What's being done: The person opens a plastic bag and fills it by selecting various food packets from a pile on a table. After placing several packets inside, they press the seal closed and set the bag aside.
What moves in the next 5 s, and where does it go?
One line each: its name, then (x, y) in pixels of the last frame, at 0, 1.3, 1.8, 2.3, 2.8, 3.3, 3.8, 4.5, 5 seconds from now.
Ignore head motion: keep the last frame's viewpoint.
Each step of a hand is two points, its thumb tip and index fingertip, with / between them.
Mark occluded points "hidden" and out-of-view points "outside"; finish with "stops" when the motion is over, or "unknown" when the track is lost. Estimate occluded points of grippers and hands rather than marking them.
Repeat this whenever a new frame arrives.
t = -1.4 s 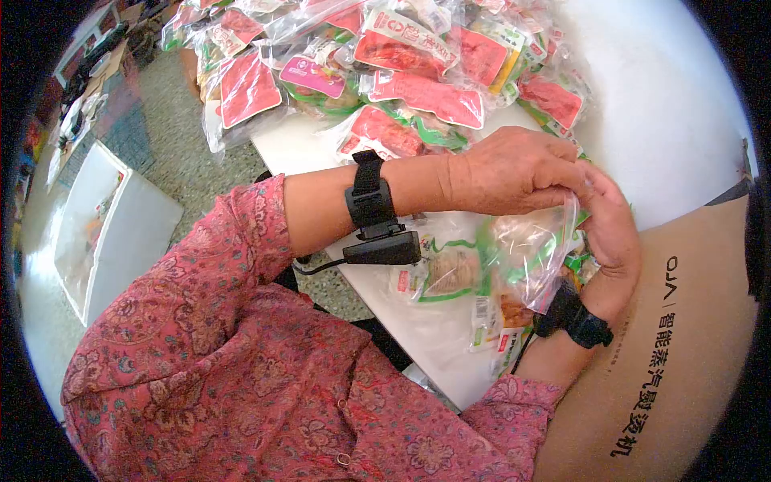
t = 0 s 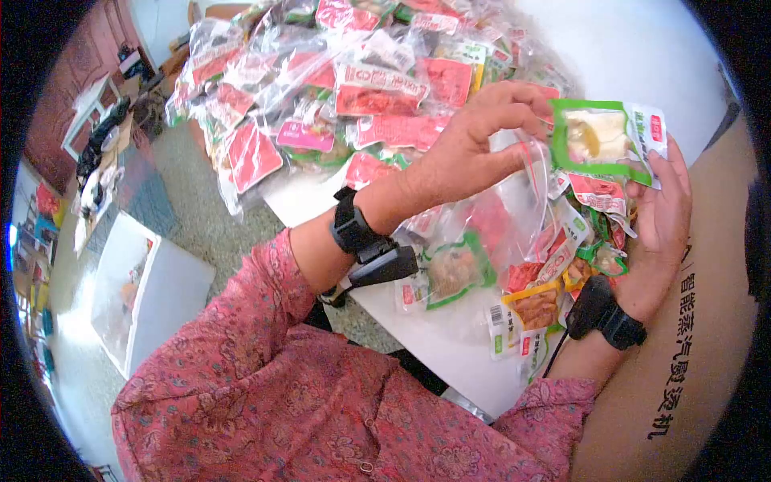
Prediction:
clear plastic zip bag: (476, 247) (464, 300) (478, 290) (482, 283) (476, 278) (474, 267) (470, 272) (478, 279) (472, 283)
green-edged packet with white label: (443, 275) (418, 303) (425, 302) (429, 300) (427, 302) (435, 302) (425, 303) stops
green-edged packet of pale slices: (602, 142) (452, 271) (459, 267) (463, 266) (462, 266) (466, 264) (458, 268) stops
green-edged packet of pale chunks: hidden hidden hidden hidden hidden hidden hidden (560, 168) (571, 183)
left hand: (541, 158)/(540, 148) (533, 275)/(534, 281) (537, 248)/(541, 251) (533, 235)/(537, 235) (532, 185)/(534, 181) (518, 149)/(511, 156) (524, 178)/(533, 183) (528, 177)/(517, 209) (540, 188)/(535, 194)
right hand: (656, 147)/(651, 125) (561, 184)/(556, 184) (563, 176)/(560, 170) (554, 188)/(556, 174) (541, 192)/(533, 173) (535, 179)/(523, 164) (535, 183)/(524, 168) (596, 144)/(595, 148) (618, 136)/(607, 128)

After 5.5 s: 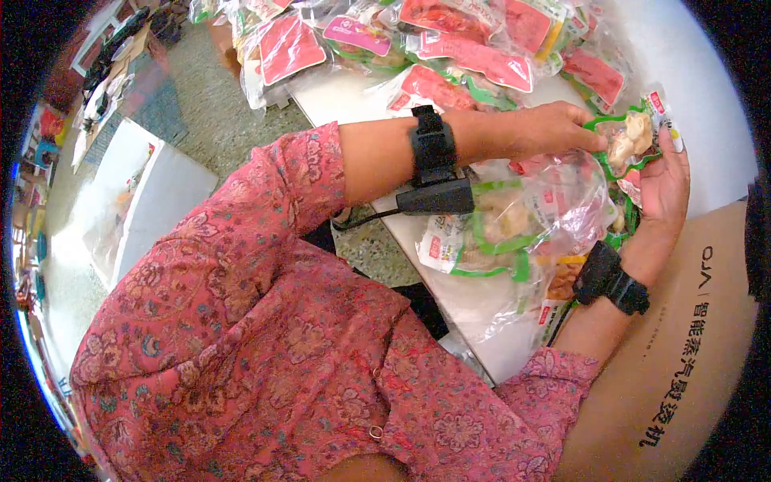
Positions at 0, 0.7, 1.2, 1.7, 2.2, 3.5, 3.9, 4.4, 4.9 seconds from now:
clear plastic zip bag: (518, 229) (511, 240) (525, 227) (529, 220) (528, 226) (531, 209) (527, 216) (523, 202) (503, 211)
green-edged packet with white label: (470, 248) (464, 246) (464, 247) (464, 249) (465, 250) (470, 261) (473, 269) (465, 257) (464, 267)
green-edged packet of pale slices: (508, 216) (508, 216) (512, 216) (509, 215) (509, 214) (501, 220) (495, 237) (484, 224) (484, 236)
green-edged packet of pale chunks: (630, 139) (626, 164) (637, 128) (620, 110) (624, 122) (569, 175) (536, 188) (503, 186) (505, 191)
left hand: (610, 147)/(600, 159) (612, 186)/(595, 191) (607, 99)/(614, 161) (604, 121)/(609, 115) (583, 150)/(607, 153) (635, 131)/(630, 123) (626, 116)/(620, 113) (608, 116)/(611, 106) (564, 123)/(578, 125)
right hand: (664, 126)/(654, 118) (657, 133)/(647, 120) (684, 131)/(672, 112) (651, 125)/(645, 107) (667, 128)/(653, 115) (631, 139)/(607, 114) (585, 153)/(574, 126) (587, 155)/(588, 160) (572, 141)/(560, 139)

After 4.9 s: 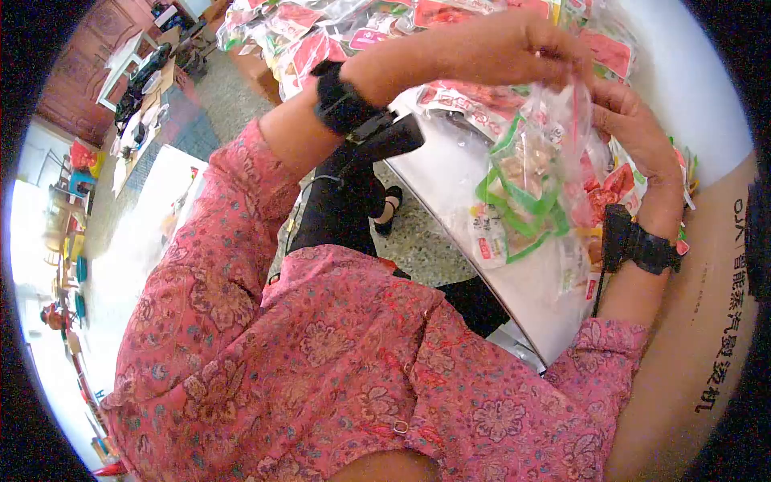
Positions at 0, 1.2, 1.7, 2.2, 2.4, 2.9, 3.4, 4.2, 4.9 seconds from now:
clear plastic zip bag: (536, 181) (533, 203) (540, 187) (547, 190) (552, 184) (542, 200) (550, 218) (566, 222) (559, 228)
green-edged packet with white label: (506, 235) (503, 245) (509, 232) (507, 236) (503, 239) (503, 240) (509, 245) (532, 258) (526, 257)
green-edged packet of pale chunks: (532, 157) (517, 174) (529, 178) (570, 145) (573, 137) (532, 191) (531, 196) (566, 214) (562, 215)
clear packet of dark meat: hidden hidden hidden hidden hidden hidden (623, 109) (667, 101) (637, 141)
left hand: (570, 84)/(585, 85) (614, 151)/(620, 141) (615, 127)/(620, 121) (610, 101)/(617, 93) (618, 93)/(626, 90) (580, 125)/(579, 118) (622, 168)/(621, 165) (627, 117)/(622, 122) (634, 140)/(643, 163)
right hand: (587, 107)/(577, 108) (586, 149)/(574, 132) (580, 118)/(570, 105) (620, 106)/(609, 88) (616, 91)/(603, 77) (604, 133)/(609, 121) (630, 120)/(634, 97) (669, 117)/(676, 103) (677, 133)/(671, 128)

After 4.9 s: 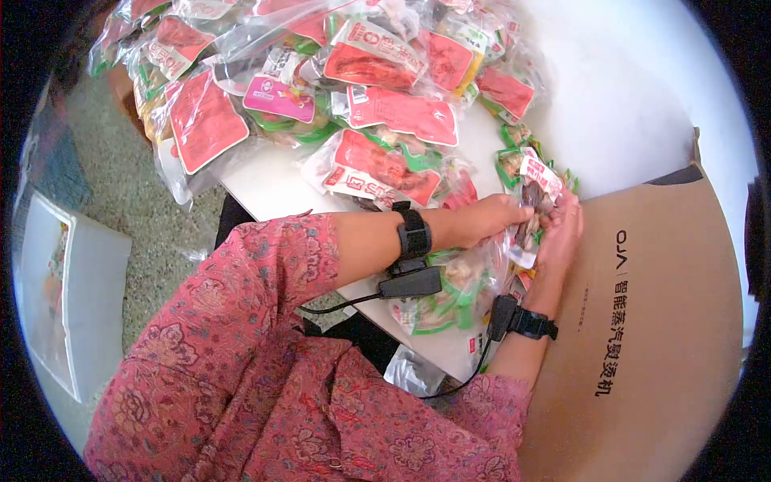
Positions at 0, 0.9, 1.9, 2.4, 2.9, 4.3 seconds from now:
clear plastic zip bag: (458, 287) (450, 291) (453, 291) (462, 289) (453, 294) (473, 287)
clear packet of dark meat: (532, 205) (544, 228) (553, 245) (547, 216) (547, 220) (578, 207)
left hand: (533, 213)/(537, 228) (514, 263)/(515, 262) (521, 260)/(518, 258) (523, 231)/(520, 233) (517, 231)/(520, 235) (543, 228)/(549, 221)
right hand: (572, 198)/(565, 188) (580, 223)/(568, 206) (565, 226)/(553, 198) (576, 227)/(556, 198) (569, 226)/(555, 205) (595, 224)/(605, 217)

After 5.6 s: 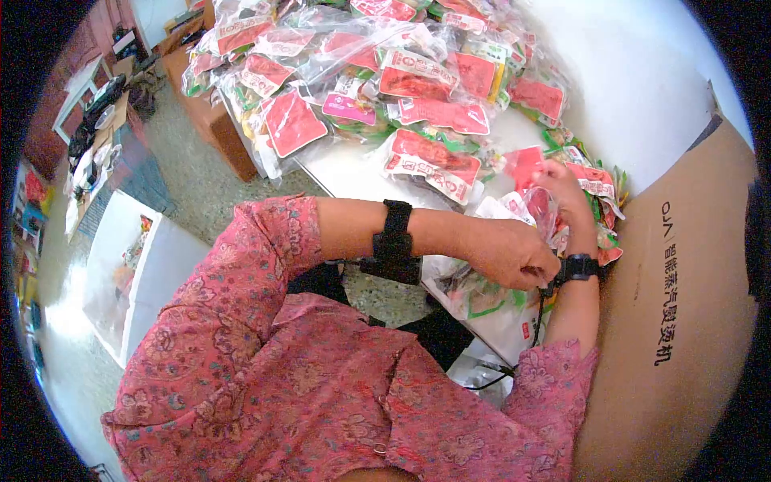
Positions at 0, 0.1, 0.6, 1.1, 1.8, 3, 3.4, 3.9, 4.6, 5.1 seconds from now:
clear plastic zip bag: (482, 283) (485, 286) (499, 258) (495, 272) (488, 277) (487, 279) (488, 276) (489, 273) (494, 272) (495, 275)
green-edged packet with white label: (488, 301) (489, 303) (491, 303) (498, 312) (494, 318) (494, 319) (493, 316) (494, 316) stops
green-edged packet of pale slices: hidden hidden (501, 274) (502, 284) (501, 284) (498, 287) (501, 283) (502, 283) (502, 288) (501, 290)
clear packet of dark meat: (530, 207) (519, 215) (476, 242) (473, 266) (467, 275) (467, 278) (466, 275) stops
red and white snack packet: (525, 166) (564, 160) (579, 166) (575, 180) (565, 175) (560, 167) (561, 167) (542, 144) (563, 175) (566, 170)
left hand: (536, 288)/(537, 283) (549, 284)/(548, 278) (574, 166)/(568, 172) (554, 182)/(562, 191) (554, 206)/(561, 194) (554, 204)/(562, 194) (558, 200)/(565, 193) (546, 177)/(549, 169) (543, 157)/(555, 171) (554, 184)/(560, 193)
right hand: (530, 181)/(530, 176) (574, 159)/(575, 154) (594, 169)/(588, 159) (589, 178)/(574, 161) (596, 172)/(579, 160) (580, 172)/(573, 163) (579, 173)/(575, 167) (553, 174)/(552, 155) (595, 177)/(577, 162) (594, 172)/(584, 161)

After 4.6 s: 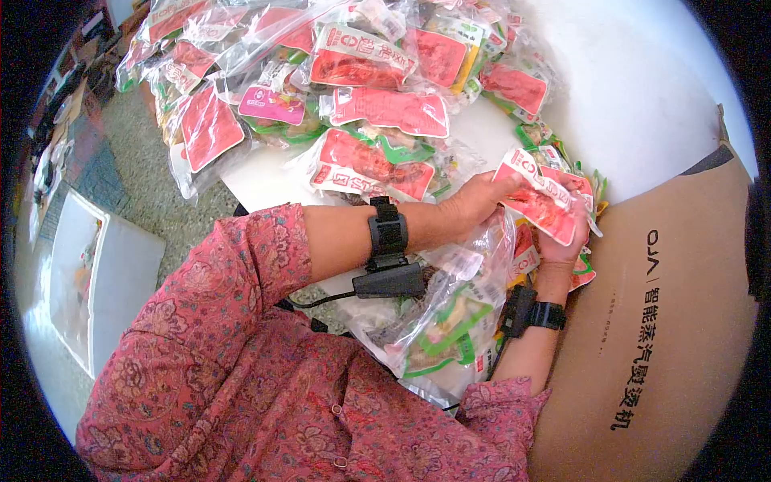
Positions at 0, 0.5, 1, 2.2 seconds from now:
clear plastic zip bag: (443, 304) (444, 307) (454, 281) (493, 250)
clear packet of dark meat: (416, 301) (416, 304) (428, 279) (427, 250)
red and white snack packet: (540, 196) (544, 190) (549, 182) (489, 267)
left hand: (517, 170)/(529, 186) (526, 205)/(532, 213) (547, 172)/(549, 135) (636, 186)/(615, 158)
right hand: (577, 199)/(557, 176) (576, 190)/(566, 174) (586, 182)/(572, 164) (545, 192)/(535, 173)

